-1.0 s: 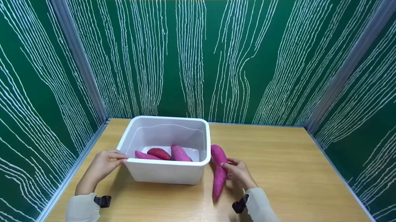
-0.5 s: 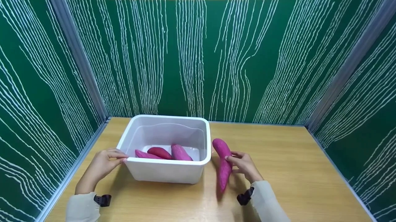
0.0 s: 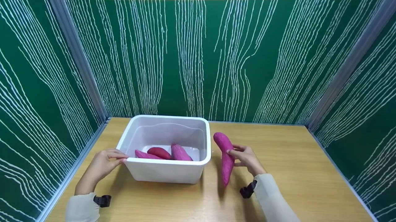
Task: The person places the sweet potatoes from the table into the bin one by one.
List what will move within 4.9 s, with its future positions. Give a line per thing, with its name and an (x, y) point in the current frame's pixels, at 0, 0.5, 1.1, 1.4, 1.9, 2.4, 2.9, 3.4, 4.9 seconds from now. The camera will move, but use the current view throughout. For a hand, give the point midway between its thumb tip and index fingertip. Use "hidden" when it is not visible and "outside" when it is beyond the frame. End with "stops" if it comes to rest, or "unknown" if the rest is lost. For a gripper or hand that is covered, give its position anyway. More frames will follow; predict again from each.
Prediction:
long curved purple sweet potato: (227, 157) (229, 149) (227, 142) (223, 138) (216, 133) (210, 130) (205, 129) (200, 128) (179, 147)
right hand: (237, 147) (239, 140) (236, 132) (231, 127) (224, 123) (217, 121) (212, 119) (207, 118) (201, 119)

